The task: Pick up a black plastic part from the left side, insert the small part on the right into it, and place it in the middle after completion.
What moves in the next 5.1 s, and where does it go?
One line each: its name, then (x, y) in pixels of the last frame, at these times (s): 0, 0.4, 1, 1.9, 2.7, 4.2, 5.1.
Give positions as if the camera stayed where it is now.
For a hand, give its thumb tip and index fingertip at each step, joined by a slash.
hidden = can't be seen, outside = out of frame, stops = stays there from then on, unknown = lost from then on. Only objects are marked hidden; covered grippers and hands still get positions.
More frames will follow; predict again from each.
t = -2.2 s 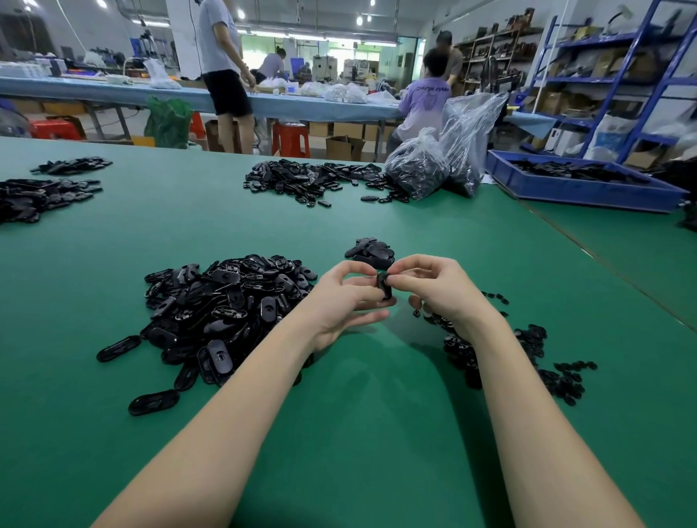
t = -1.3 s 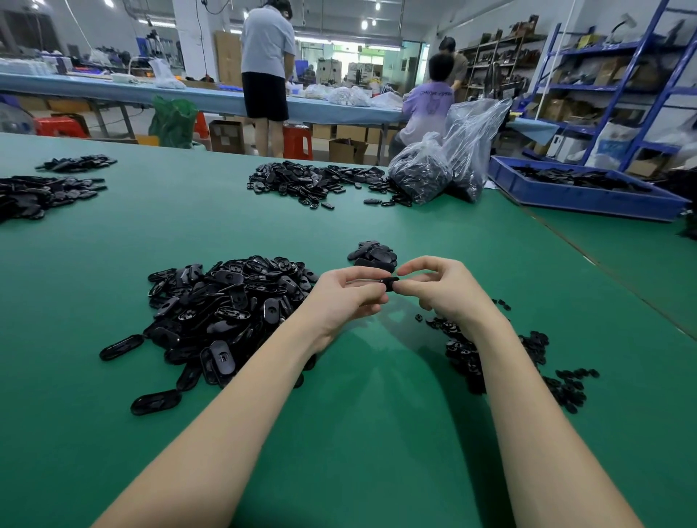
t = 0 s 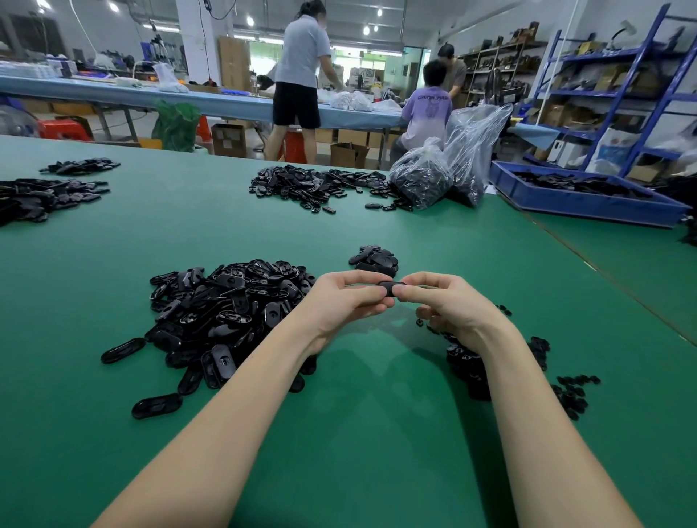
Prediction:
black oval plastic shell: (389, 288) (388, 288) (381, 291) (377, 292) (371, 255) hidden hidden
black oval plastic shell: hidden hidden hidden hidden hidden (312, 301) (353, 282)
left hand: (384, 294)/(390, 282) (386, 295)/(389, 283) (381, 300)/(385, 290) (376, 298)/(381, 288) (370, 255)/(366, 248) (305, 301)/(321, 297) (357, 287)/(352, 284)
right hand: (389, 290)/(398, 289) (385, 290)/(397, 291) (386, 299)/(393, 299) (381, 299)/(392, 299) (389, 289)/(392, 299) (356, 311)/(357, 315) (362, 309)/(362, 314)

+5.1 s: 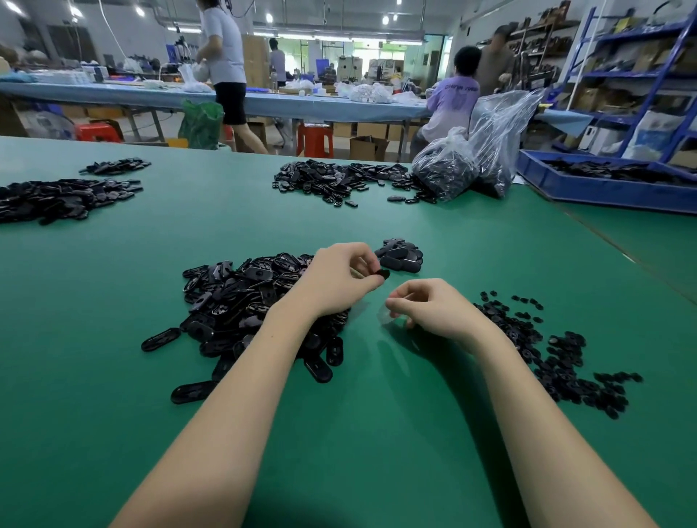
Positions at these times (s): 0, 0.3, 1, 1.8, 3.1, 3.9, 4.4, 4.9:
black oval plastic shell: (379, 274) (406, 284) (408, 293) (410, 284) (409, 281) (413, 284) (410, 282) (411, 273)
left hand: (382, 279)/(378, 276) (403, 280)/(405, 270) (402, 308)/(408, 284) (415, 292)/(411, 270) (413, 294)/(408, 270) (410, 292)/(415, 273) (407, 289)/(412, 272) (412, 281)/(412, 265)
right hand: (387, 301)/(388, 307) (420, 291)/(419, 301) (471, 312)/(461, 311) (421, 290)/(424, 284) (418, 287)/(418, 288) (418, 290)/(419, 285) (416, 290)/(419, 284) (413, 271)/(418, 278)

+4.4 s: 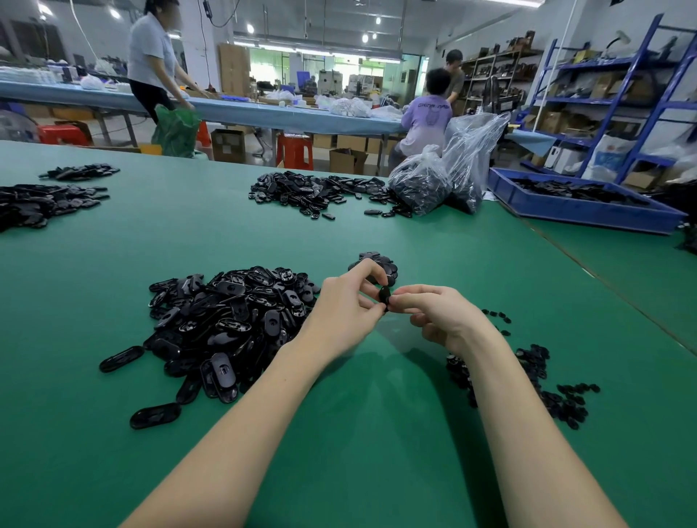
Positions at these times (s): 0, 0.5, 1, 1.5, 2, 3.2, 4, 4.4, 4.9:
black oval plastic shell: (384, 297) (384, 289) (378, 290) (378, 292) (372, 294) (375, 260) hidden hidden hidden
black oval plastic shell: hidden hidden hidden hidden hidden hidden hidden (313, 322) (332, 312)
left hand: (381, 304)/(386, 287) (386, 296)/(386, 281) (378, 304)/(373, 285) (381, 303)/(383, 292) (372, 302)/(373, 290) (375, 250)/(371, 250) (302, 302)/(328, 306) (310, 322)/(314, 319) (328, 312)/(327, 307)
right hand: (390, 304)/(393, 298) (386, 287)/(392, 294) (385, 291)/(388, 291) (385, 295)/(392, 296) (381, 297)/(389, 295) (382, 288)/(377, 313) (365, 303)/(366, 317) (362, 309)/(364, 321) (366, 310)/(367, 320)

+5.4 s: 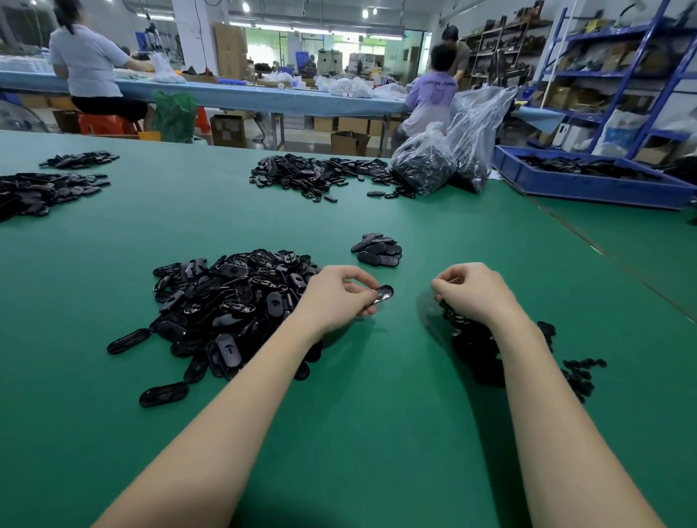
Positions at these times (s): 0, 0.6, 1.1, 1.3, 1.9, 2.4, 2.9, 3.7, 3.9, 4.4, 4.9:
black oval plastic shell: (381, 294) (388, 295) (391, 301) (392, 295) (388, 285) (388, 281) (389, 281) (386, 284) (387, 287) (383, 285) (379, 285)
small black plastic insert: hidden hidden hidden (424, 282) (398, 280) (394, 280) hidden hidden hidden hidden hidden
left hand: (373, 295)/(376, 292) (373, 293)/(385, 291) (380, 304)/(382, 298) (380, 295)/(381, 292) (377, 298)/(381, 277) (387, 292)/(386, 274) (388, 293)/(389, 275) (388, 293)/(389, 282) (384, 294)/(385, 285) (383, 295)/(383, 285) (379, 293)/(379, 285)
right hand: (437, 285)/(433, 292) (446, 302)/(440, 301) (444, 301)/(440, 301) (424, 283)/(424, 283) (400, 279)/(401, 279) (393, 284)/(395, 281) (395, 285)/(397, 284) (385, 285)/(393, 286) (391, 290)/(395, 291) (389, 288)/(396, 291) (384, 289)/(392, 291)

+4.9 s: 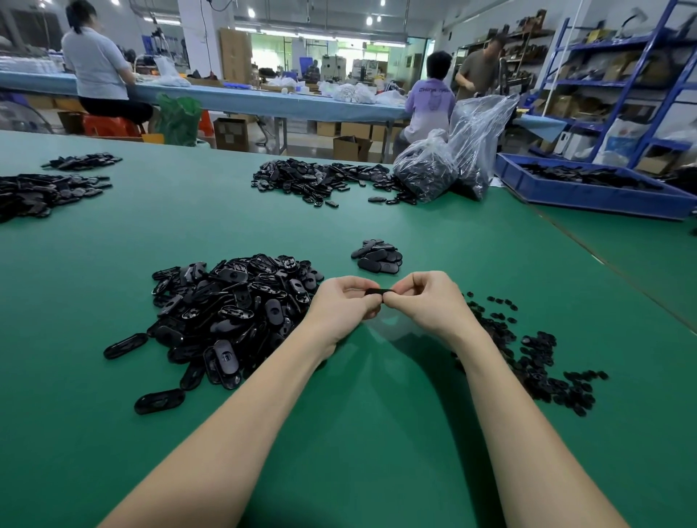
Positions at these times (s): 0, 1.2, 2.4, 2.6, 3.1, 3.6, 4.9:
black oval plastic shell: (379, 292) (379, 245) hidden hidden hidden hidden hidden
black oval plastic shell: hidden hidden (315, 285) (315, 281) (334, 276) (360, 279) (381, 285)
left hand: (378, 301)/(378, 292) (381, 228)/(375, 227) (318, 291)/(324, 281) (314, 287)/(322, 278) (328, 267)/(335, 265) (354, 267)/(355, 270) (374, 292)/(376, 276)
right hand: (383, 296)/(392, 298) (396, 270)/(389, 298) (387, 283)/(382, 298) (387, 286)/(382, 300) (380, 284)/(375, 296) (372, 274)/(370, 275) (397, 279)/(402, 276)

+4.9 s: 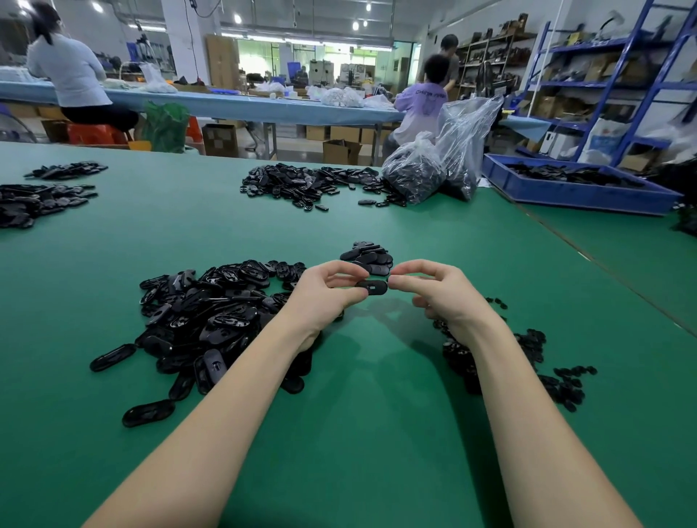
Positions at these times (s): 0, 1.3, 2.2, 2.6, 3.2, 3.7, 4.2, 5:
black oval plastic shell: (371, 287) (375, 287) (372, 290) (371, 292) (372, 271) (366, 249) (352, 255) (352, 255)
left hand: (365, 295)/(367, 278) (372, 296)/(374, 278) (370, 299)/(369, 290) (371, 299)/(370, 292) (375, 274)/(371, 268) (373, 242)/(362, 239) (326, 274)/(340, 275) (327, 290)/(328, 280)
right hand: (387, 282)/(392, 278) (376, 287)/(383, 286) (377, 297)/(387, 295) (378, 299)/(387, 299) (382, 279)/(389, 285) (376, 292)/(380, 298) (377, 299)/(377, 305) (378, 300)/(376, 309)

